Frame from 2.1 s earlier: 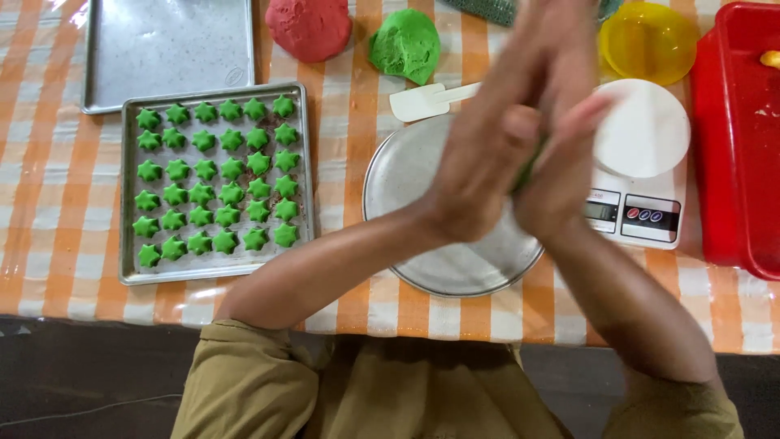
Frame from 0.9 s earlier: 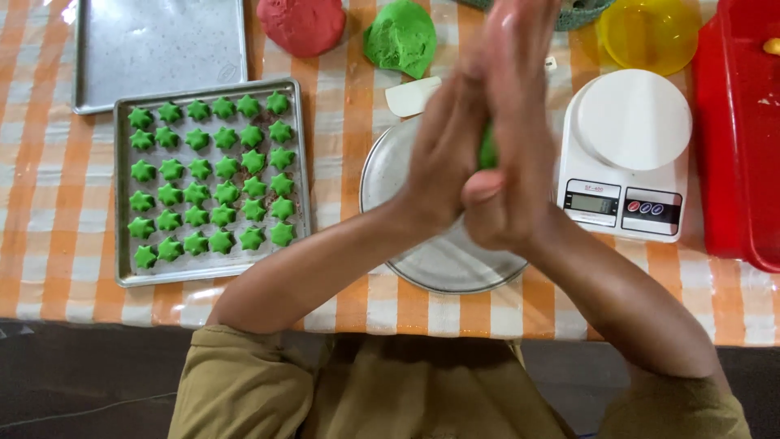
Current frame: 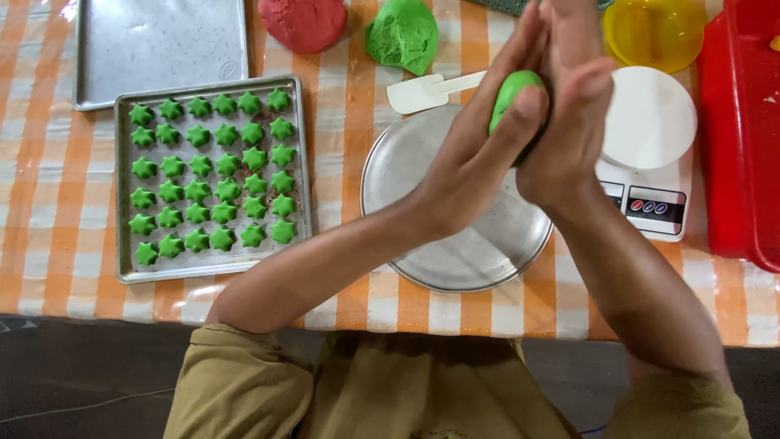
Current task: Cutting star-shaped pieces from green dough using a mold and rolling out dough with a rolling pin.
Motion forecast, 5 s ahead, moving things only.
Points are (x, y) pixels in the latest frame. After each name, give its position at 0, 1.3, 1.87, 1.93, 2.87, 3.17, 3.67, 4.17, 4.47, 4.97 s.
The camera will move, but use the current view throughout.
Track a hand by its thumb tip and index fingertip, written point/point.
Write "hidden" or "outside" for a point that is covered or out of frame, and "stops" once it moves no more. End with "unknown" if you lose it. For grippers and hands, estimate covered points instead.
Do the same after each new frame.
small green dough ball: (517, 107) (496, 148) (550, 124) (567, 116) (552, 65) (481, 122) (551, 99) (529, 72) (455, 104) (456, 94)
left hand: (532, 95)/(533, 12) (482, 84)/(492, 16) (551, 113)/(581, 5) (557, 118)/(573, 11) (562, 59)/outside (487, 14)/(500, 25) (553, 84)/outside (542, 51)/outside (443, 8)/(460, 35) (469, 43)/outside
right hand: (606, 74)/outside (527, 155)/(474, 15) (632, 80)/outside (645, 51)/(716, 32) unknown

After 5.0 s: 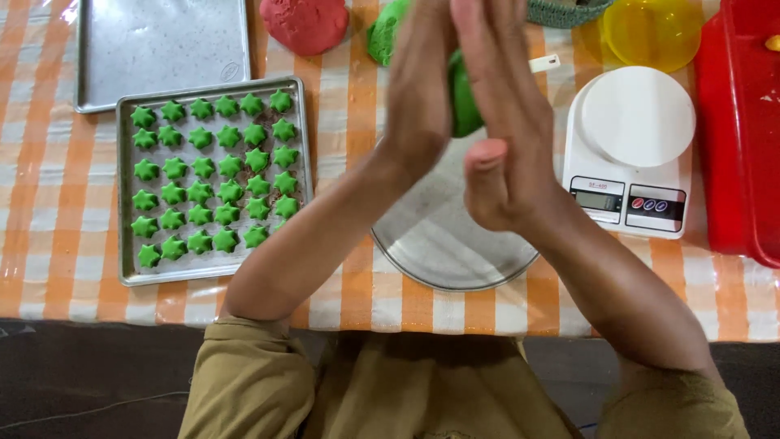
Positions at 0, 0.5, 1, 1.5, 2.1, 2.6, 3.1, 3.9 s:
small green dough ball: (464, 95) (454, 103) (507, 80) (538, 107) (545, 123) (543, 76) (480, 63) (508, 101)
left hand: (477, 46)/outside (430, 3)/(437, 23) (547, 43)/(567, 45) (521, 36)/outside (530, 62)/outside (567, 74)/outside outside/(514, 47) (599, 250)/(634, 146)
right hand: (504, 145)/outside (481, 150)/(477, 17) outside unknown

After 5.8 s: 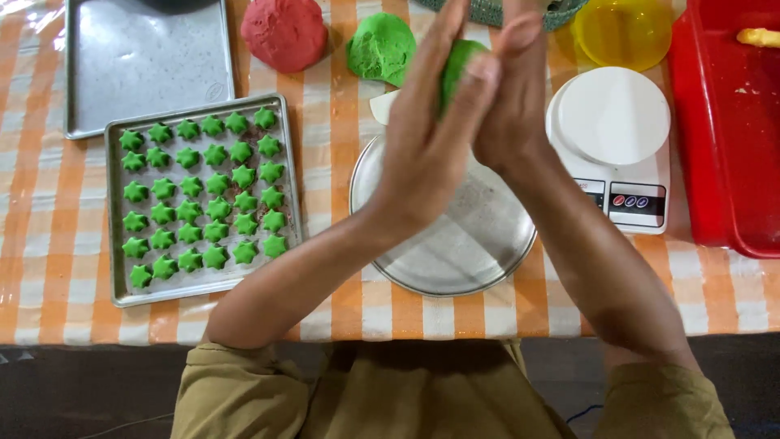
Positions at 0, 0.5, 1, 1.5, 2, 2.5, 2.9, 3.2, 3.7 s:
small green dough ball: (463, 73) (470, 101) (478, 98) (480, 93) (475, 92) (443, 113) (451, 172) (435, 181) (399, 206)
left hand: (473, 61)/outside (438, 56)/(446, 17) (458, 57)/(469, 24) (478, 75)/(460, 11) (502, 83)/outside (478, 77)/(466, 142) (455, 191)/(478, 155) (445, 202)/(449, 157) (420, 242)/(397, 155)
right hand: (499, 52)/outside (525, 51)/outside unknown

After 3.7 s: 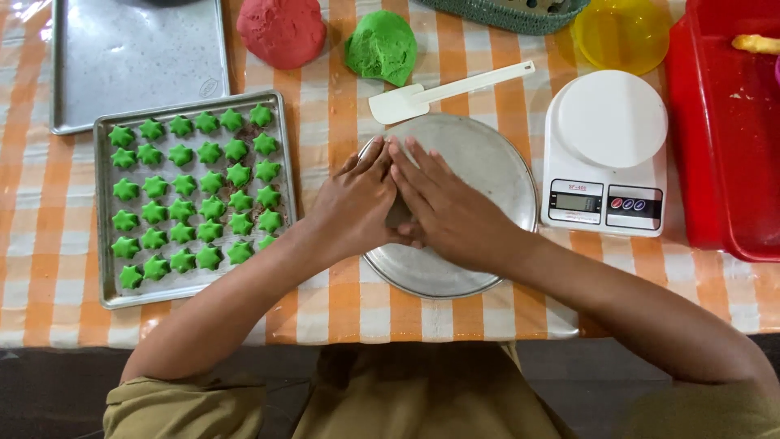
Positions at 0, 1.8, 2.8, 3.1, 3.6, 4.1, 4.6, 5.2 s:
small green dough ball: (400, 207) (428, 186) (428, 186) (428, 186) (428, 186) (428, 186) (430, 190) (426, 174)
steel rolling pin: hidden hidden (433, 182) (433, 196) (433, 180) (429, 158) (432, 178) (430, 160)
left hand: (420, 244)/(397, 155) (403, 167)/(395, 114) (376, 206)/(364, 176) (378, 232)/(362, 189) (376, 198)/(362, 186) (372, 164)/(369, 165) (378, 192)/(370, 179) (379, 173)/(381, 158)
right hand: (395, 224)/(388, 166) (758, 87)/(734, 131) (488, 205)/(468, 169) (486, 216)/(485, 192) (477, 190)/(469, 174) (470, 161)/(471, 147) (476, 187)/(480, 171) (472, 171)/(470, 154)

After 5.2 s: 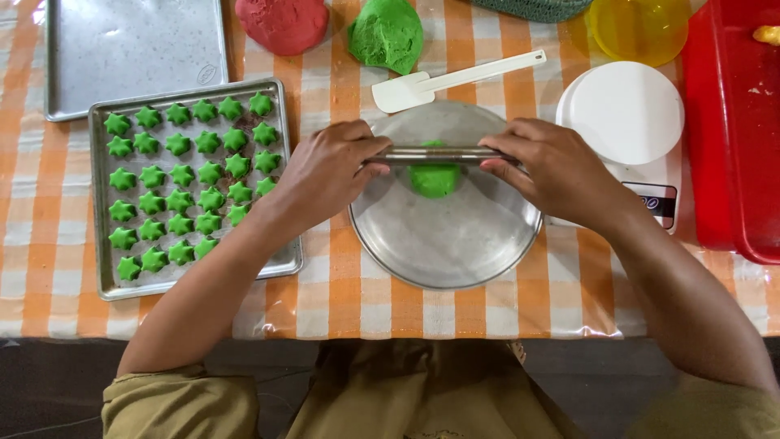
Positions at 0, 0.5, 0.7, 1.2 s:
steel rolling pin: (439, 155) (435, 160) (437, 164) (438, 174)
left hand: (385, 168)/(387, 152) (380, 169)/(386, 157) (380, 180)/(385, 157) (384, 186)/(387, 170)
right hand: (483, 167)/(481, 149) (483, 173)/(486, 151) (484, 170)/(485, 140) (484, 185)/(486, 164)

